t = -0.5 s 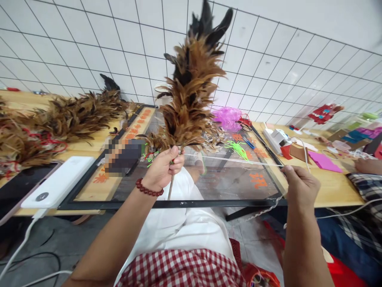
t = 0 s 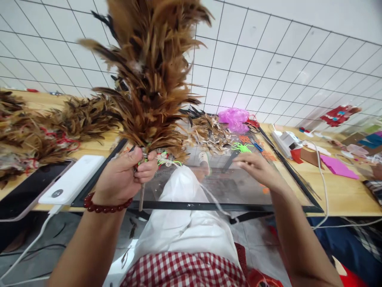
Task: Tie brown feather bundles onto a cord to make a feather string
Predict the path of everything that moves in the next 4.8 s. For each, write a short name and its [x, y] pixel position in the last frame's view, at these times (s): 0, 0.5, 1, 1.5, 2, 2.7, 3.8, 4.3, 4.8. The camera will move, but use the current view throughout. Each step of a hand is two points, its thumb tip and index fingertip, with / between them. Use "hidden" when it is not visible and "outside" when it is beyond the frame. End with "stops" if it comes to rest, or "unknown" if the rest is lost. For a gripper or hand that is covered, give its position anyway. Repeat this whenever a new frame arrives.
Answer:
long brown feather string with black tip: [152, 60] [168, 65] [210, 59] [221, 65] [217, 48] [212, 45] [234, 114] [179, 6] [141, 22]
white cord: [212, 197] [190, 195] [206, 176] [206, 161] [207, 155] [213, 155] [279, 168] [249, 140] [234, 144]
brown feather bundle with green tie: hidden hidden [209, 120] [201, 116] [203, 103] hidden hidden hidden hidden
left hand: [144, 148]/[148, 159] [166, 141]/[170, 150] [201, 109]/[202, 117] [204, 111]/[201, 119] [206, 105]/[200, 113] [192, 109]/[186, 111] [180, 120]/[180, 120] [166, 87]/[162, 98] [144, 84]/[147, 88]
right hand: [237, 165]/[231, 163] [183, 157]/[178, 156] [218, 116]/[212, 116] [205, 114]/[199, 113] [208, 106]/[206, 94] [201, 104]/[198, 111] [275, 101]/[275, 106] [273, 149]/[273, 156] unknown

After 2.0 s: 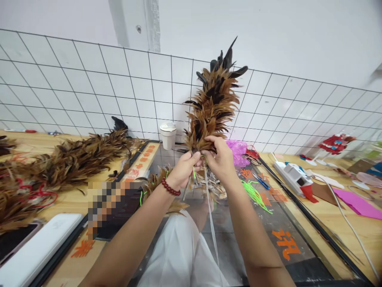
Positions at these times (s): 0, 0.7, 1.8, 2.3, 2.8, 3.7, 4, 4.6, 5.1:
long brown feather string with black tip: [213, 102] [208, 98] [237, 163] [177, 75] [142, 85] [155, 71] [176, 80] [194, 79] [193, 77]
white cord: [211, 215] [218, 213] [300, 222] [255, 180] [240, 189] [194, 217] [199, 224] [202, 227] [199, 230]
small brown feather bundle: hidden hidden hidden hidden hidden hidden [207, 162] [187, 144] [183, 141]
left hand: [205, 152]/[200, 159] [190, 153]/[184, 156] [178, 172]/[178, 171] [163, 138]/[158, 147] [141, 133]/[144, 137] [157, 132]/[162, 135] [176, 137]/[176, 144] [186, 140]/[187, 148] [185, 142]/[181, 149]
right hand: [208, 151]/[205, 140] [200, 150]/[197, 156] [276, 141]/[277, 145] [286, 195]/[287, 202] unknown

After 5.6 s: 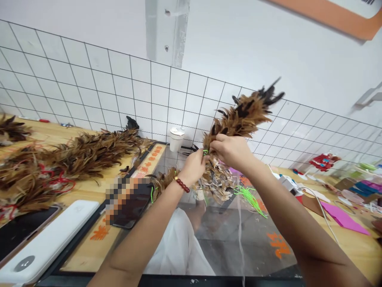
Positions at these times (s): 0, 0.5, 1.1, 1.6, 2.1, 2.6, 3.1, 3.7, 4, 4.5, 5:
long brown feather string with black tip: [240, 118] [256, 159] [252, 162] [190, 80] [179, 84] [181, 88] [188, 91] [199, 98] [203, 98] [212, 100] [218, 91]
white cord: [240, 219] [243, 220] [235, 196] [230, 182] [205, 214] [202, 218] [205, 222] [208, 221] [209, 221] stops
brown feather bundle with green tie: hidden hidden hidden hidden hidden hidden [182, 200] [213, 165] [197, 155] [198, 152] [205, 142]
left hand: [209, 157]/[209, 158] [216, 170]/[218, 164] [187, 162]/[187, 162] [173, 135]/[172, 141] [172, 135]/[176, 139] [177, 136]/[182, 138] [182, 139]/[185, 141] [190, 145]/[193, 146] [193, 146]/[192, 147] [197, 141]/[199, 149] [203, 145]/[200, 151]

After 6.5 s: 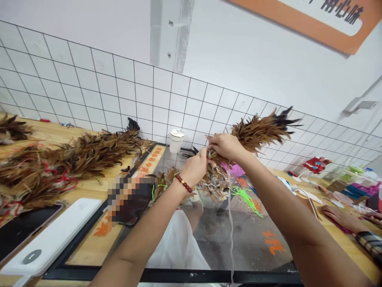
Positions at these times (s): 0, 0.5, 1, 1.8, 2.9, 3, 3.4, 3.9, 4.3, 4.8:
long brown feather string with black tip: [254, 134] [247, 170] [265, 124] [197, 95] [180, 93] [182, 97] [195, 95] [216, 100] [207, 100] [231, 108]
white cord: [230, 215] [242, 217] [232, 216] [212, 213] [207, 216] [212, 215] [208, 222] [210, 221] [213, 218] [225, 219]
brown feather bundle with green tie: hidden hidden hidden hidden [176, 200] [187, 191] [205, 167] [201, 156] [202, 148] hidden
left hand: [209, 161]/[209, 153] [201, 166]/[208, 163] [183, 154]/[182, 152] [185, 140]/[180, 147] [182, 139]/[182, 144] [184, 141]/[185, 146] [196, 147]/[194, 150] [204, 148]/[202, 155] [206, 150]/[200, 153] [208, 159]/[207, 158]
right hand: [211, 145]/[210, 149] [235, 157]/[236, 158] unknown

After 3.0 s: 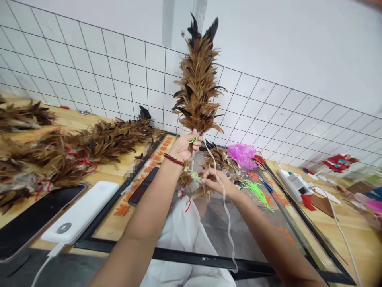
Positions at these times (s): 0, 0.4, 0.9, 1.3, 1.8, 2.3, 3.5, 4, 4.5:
long brown feather string with black tip: [199, 81] [213, 79] [238, 84] [227, 84] [253, 95] [242, 90] [211, 75] [192, 77] [191, 85]
white cord: [226, 207] [220, 213] [224, 213] [226, 210] [239, 212] [222, 208] [281, 186] [250, 192] [210, 201]
brown feather bundle with green tie: [199, 182] [219, 159] [215, 147] [217, 139] hidden hidden hidden hidden hidden
left hand: [198, 131]/[199, 135] [210, 137]/[207, 141] [219, 138]/[217, 146] [221, 141]/[215, 144] [222, 151]/[221, 150] [213, 139]/[211, 146] [190, 137]/[185, 138] [183, 137]/[179, 135] [185, 140]/[182, 139]
right hand: [201, 183]/[202, 183] [227, 157]/[222, 157] [221, 142]/[215, 143] [221, 144]/[221, 141] [217, 139]/[219, 144] [225, 162]/[220, 155] [323, 210]/[327, 215] unknown

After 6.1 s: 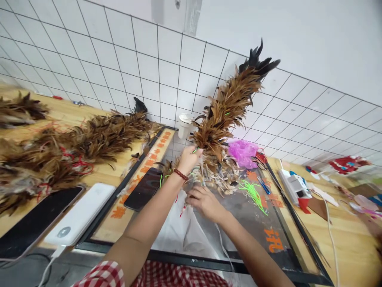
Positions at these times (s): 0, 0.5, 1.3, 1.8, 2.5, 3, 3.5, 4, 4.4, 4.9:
long brown feather string with black tip: [230, 105] [213, 107] [221, 97] [210, 95] [254, 137] [250, 165] [259, 105] [219, 94] [173, 81] [209, 95]
white cord: [221, 238] [212, 212] [212, 214] [218, 215] [233, 213] [258, 216] [247, 214] [218, 204] [185, 197] [208, 212]
brown feather bundle with red tie: [189, 202] [202, 160] [202, 147] hidden hidden hidden hidden hidden hidden hidden
left hand: [204, 150]/[199, 156] [192, 140]/[196, 150] [201, 143]/[201, 149] [194, 142]/[195, 150] [212, 160]/[208, 159] [205, 163]/[202, 167] [194, 152]/[188, 155] [192, 140]/[187, 146] [171, 133]/[173, 137] [190, 139]/[188, 146]
right hand: [192, 206]/[186, 205] [208, 159]/[200, 159] [204, 144]/[199, 144] [200, 155]/[198, 159] [210, 146]/[210, 148] [240, 146]/[242, 147] [278, 223]/[282, 220] [206, 154]/[205, 158] [194, 151]/[193, 151] [206, 149]/[204, 155]

